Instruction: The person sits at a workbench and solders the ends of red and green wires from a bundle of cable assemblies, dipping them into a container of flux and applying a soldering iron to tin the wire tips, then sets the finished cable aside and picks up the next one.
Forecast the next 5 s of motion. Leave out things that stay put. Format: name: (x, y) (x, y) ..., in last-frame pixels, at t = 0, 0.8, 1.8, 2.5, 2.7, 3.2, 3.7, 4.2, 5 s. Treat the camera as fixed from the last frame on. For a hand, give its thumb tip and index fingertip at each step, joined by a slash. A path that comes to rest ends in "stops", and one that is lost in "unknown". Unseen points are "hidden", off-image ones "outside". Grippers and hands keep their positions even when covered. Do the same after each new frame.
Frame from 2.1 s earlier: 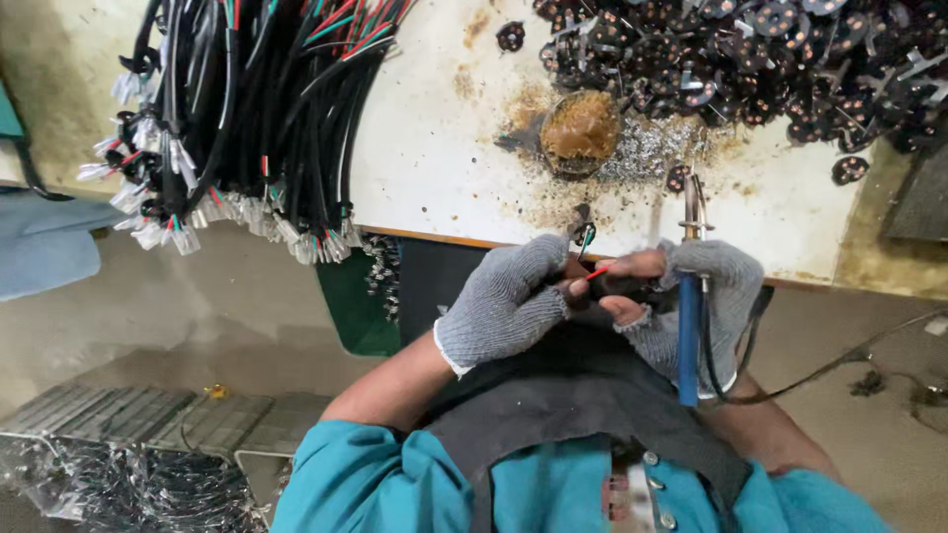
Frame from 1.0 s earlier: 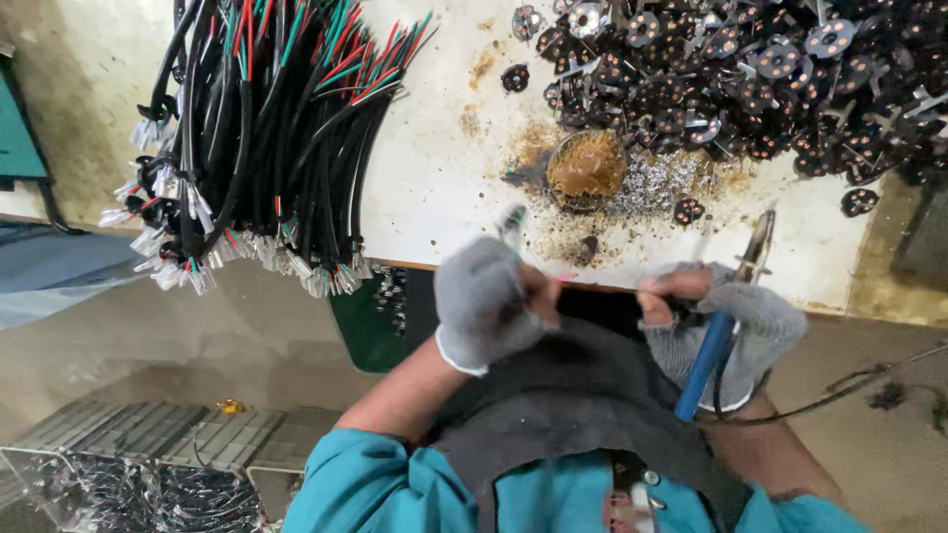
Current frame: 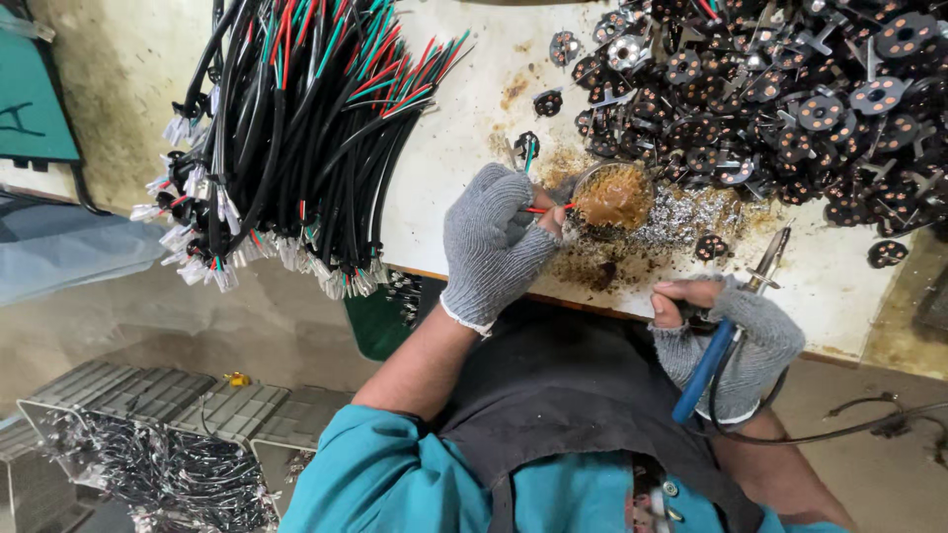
blue-handled soldering iron: (729, 327) (721, 332) (667, 345) (677, 324) (678, 324) (673, 323) (668, 386) stops
black cable with red and green wires: (530, 204) (534, 209) (594, 343) (593, 282) stops
left hand: (563, 212)/(545, 211) (561, 215)/(544, 218) (597, 366)/(585, 346) (591, 313)/(589, 285) (591, 308)/(594, 282) (592, 297)/(594, 275) (602, 289)/(598, 277) stops
right hand: (657, 294)/(669, 291) (655, 297)/(667, 295) (643, 311)/(645, 305) (621, 298)/(636, 296) (647, 295)/(645, 284) (633, 303)/(637, 286) (626, 374)/(641, 346) (636, 363)/(631, 344) (639, 367)/(633, 341)

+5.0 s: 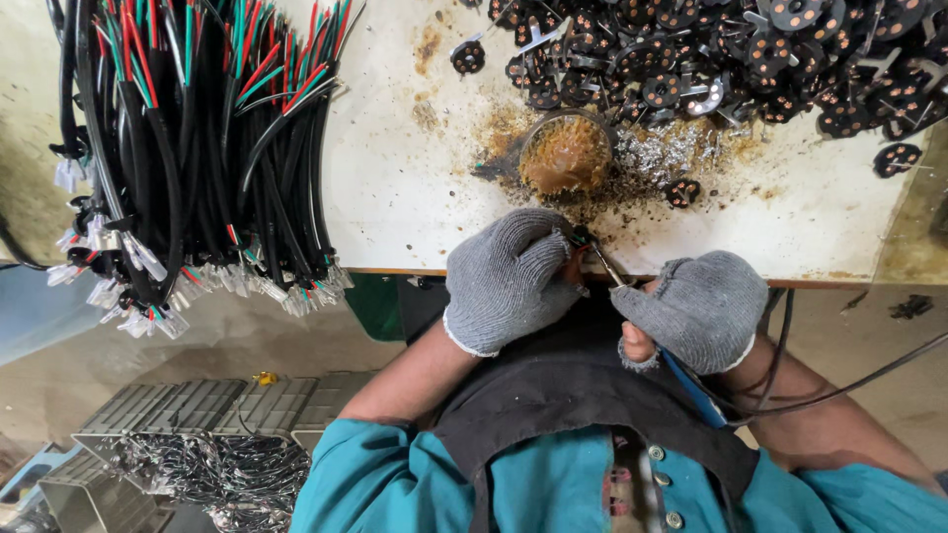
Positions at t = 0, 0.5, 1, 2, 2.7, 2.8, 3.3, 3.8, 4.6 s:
blue-handled soldering iron: (658, 335) (660, 337) (653, 334) (679, 281) (653, 279) (655, 280) (757, 253) (697, 292) (723, 284)
black cable with red and green wires: (569, 249) (570, 247) (572, 248) (573, 254) (546, 254) (527, 254) hidden hidden hidden
round black contact disc: (681, 192) (681, 192) (681, 192) (681, 192) (681, 192) (681, 192) (636, 231) (599, 262) hidden
left hand: (575, 259)/(566, 247) (575, 262)/(567, 246) (578, 261)/(567, 246) (575, 259)/(570, 243) (543, 281)/(537, 238) (510, 296)/(505, 260) (754, 390)/(858, 292) (592, 298)/(575, 265) (565, 304)/(581, 268)
right hand: (629, 324)/(618, 298) (633, 330)/(615, 306) (635, 333)/(612, 306) (615, 271)/(622, 253) (602, 262)/(630, 258) (603, 258)/(634, 258) (679, 224)/(708, 206) (617, 279)/(627, 269) (640, 285)/(642, 261)

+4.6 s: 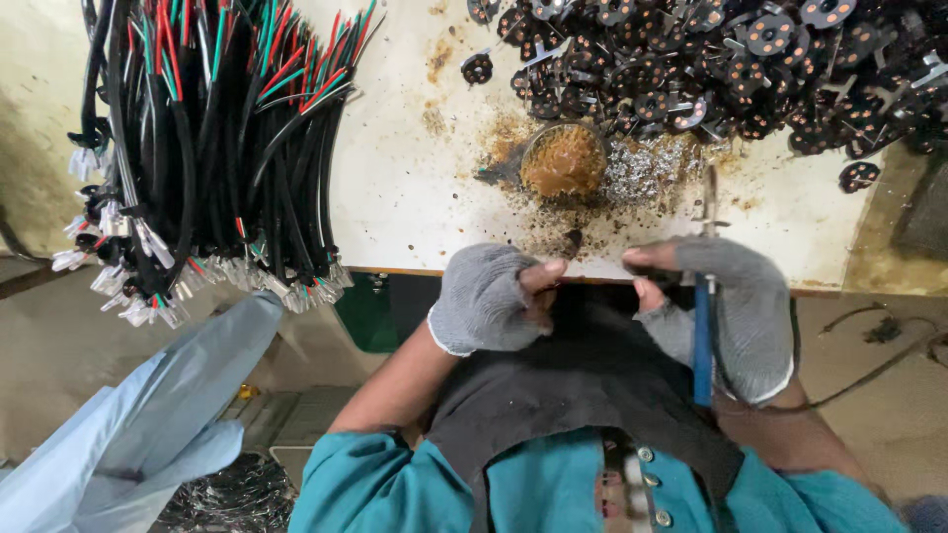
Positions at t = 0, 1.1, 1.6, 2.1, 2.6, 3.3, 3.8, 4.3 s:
blue-handled soldering iron: (705, 289) (766, 289) (741, 266) (649, 333) (641, 332) (637, 329) (637, 337) (714, 313)
left hand: (556, 308)/(572, 273) (562, 276)/(540, 281) (543, 285)/(543, 278) (548, 277)/(562, 248) (545, 289)/(565, 251) (549, 278)/(564, 255) (549, 279)/(568, 256) (563, 277)/(549, 266)
right hand: (628, 289)/(630, 266) (698, 253)/(697, 241) (683, 229)/(689, 222) (613, 330)/(616, 316) (603, 331)/(647, 326) (619, 331)/(604, 321) (610, 342)/(648, 329) (652, 317)/(652, 289)

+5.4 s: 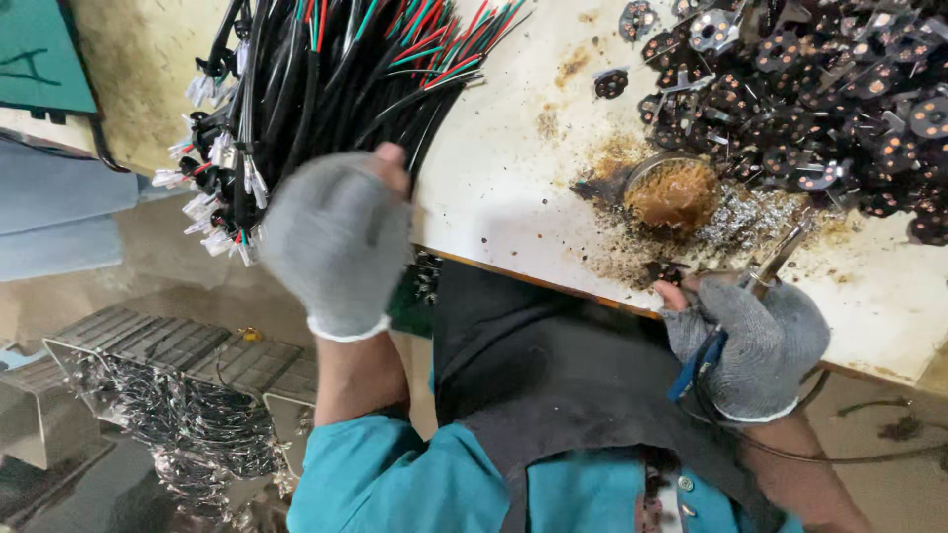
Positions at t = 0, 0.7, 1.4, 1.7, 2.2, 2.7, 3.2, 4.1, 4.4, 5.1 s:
blue-handled soldering iron: (733, 314) (721, 312) (750, 372) (768, 379) (744, 374) (773, 365) (779, 365) (754, 327) (733, 326) (717, 326)
black cable with red and green wires: hidden (373, 162) (609, 349) (644, 340) (647, 351) (621, 335) (622, 332) (555, 217) (566, 218) (560, 240)
left hand: (410, 176)/(404, 186) (397, 169)/(375, 136) (598, 392)/(623, 339) (657, 357)/(643, 342) (631, 371)/(625, 343) (653, 357)/(639, 335) (635, 355)/(624, 334) (601, 224)/(578, 222) (616, 228)/(593, 223) (599, 237)/(586, 236)
right hand: (660, 283)/(694, 292) (655, 287)/(688, 285) (665, 346)/(674, 341) (664, 358)/(680, 346) (665, 362)/(675, 348) (671, 350)/(686, 344) (678, 341)/(690, 338) (685, 296)/(717, 299) (662, 298)/(692, 306) (658, 294)/(679, 306)

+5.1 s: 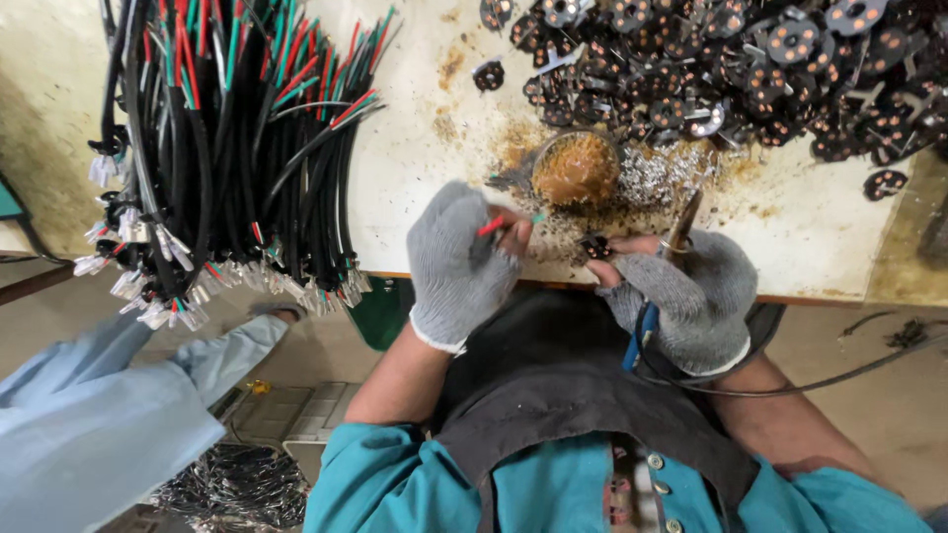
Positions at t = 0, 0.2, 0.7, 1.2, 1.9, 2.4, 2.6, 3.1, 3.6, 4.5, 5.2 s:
blue-handled soldering iron: (661, 281) (665, 285) (679, 329) (670, 354) (662, 352) (672, 357) (669, 356) (664, 350) (706, 320) (693, 280) (700, 306)
black cable with red and green wires: (486, 234) (524, 285) (559, 278) (566, 277) (569, 280) (569, 276) (569, 275) (571, 274) (572, 274) (577, 272) (585, 284)
left hand: (523, 222)/(510, 224) (558, 294)/(553, 279) (566, 291)/(560, 270) (576, 297)/(567, 271) (578, 299)/(569, 273) (586, 294)/(574, 267) (583, 295)/(571, 268) (583, 298)/(575, 264) (582, 292)/(573, 267) (584, 287)/(574, 268) (584, 308)/(574, 296)
right hand: (601, 263)/(620, 271) (593, 278)/(622, 270) (627, 352)/(648, 295) (636, 334)/(631, 315) (635, 346)/(627, 323) (641, 338)/(634, 322) (639, 339)/(631, 320) (631, 345)/(634, 336) (642, 312)/(659, 291) (601, 276)/(635, 258) (615, 287)/(626, 279)

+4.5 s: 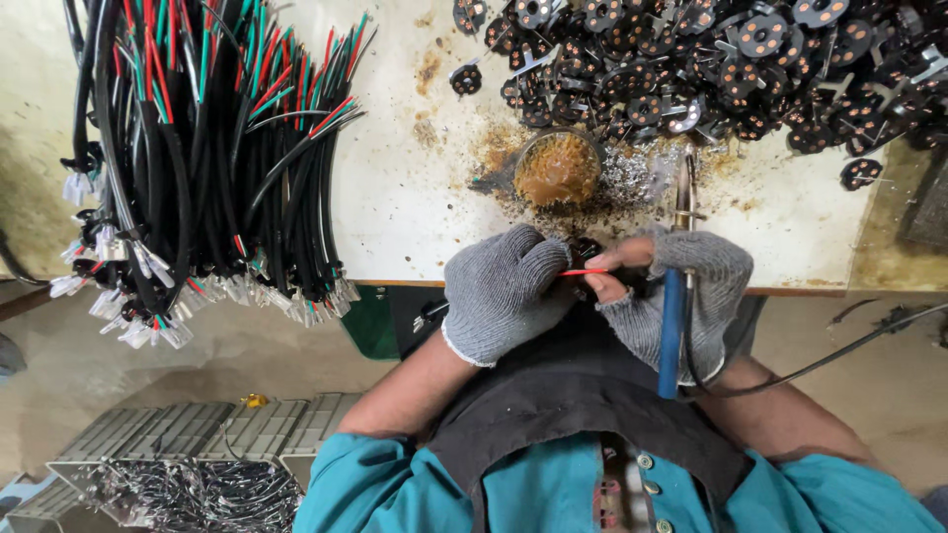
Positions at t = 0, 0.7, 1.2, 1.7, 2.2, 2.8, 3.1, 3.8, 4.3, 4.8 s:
blue-handled soldering iron: (677, 275) (685, 301) (678, 312) (687, 281) (685, 285) (699, 310) (641, 297) (644, 286) (668, 350) (656, 350)
black cable with red and green wires: (563, 272) (572, 284) (556, 302) (469, 194) (473, 198) (560, 325) (561, 300) (564, 270) stops
round black contact disc: (584, 249) (586, 244) (561, 247) (471, 118) (473, 124) (610, 287) (574, 257) stops
left hand: (572, 287)/(560, 269) (572, 308)/(561, 297) (582, 317)/(561, 312) (504, 195)/(481, 199) (507, 201)/(485, 204) (588, 358)/(571, 344) (567, 328)/(554, 308) (568, 277)/(559, 266) (570, 284)/(562, 264) (575, 286)/(565, 273)
right hand: (587, 275)/(619, 256) (601, 285)/(612, 278) (591, 309)/(602, 303) (613, 261)/(631, 262) (612, 265)/(628, 265) (608, 296)/(616, 270) (609, 279)/(602, 278) (606, 286)/(599, 279) (620, 352)/(630, 310) (627, 352)/(616, 342)

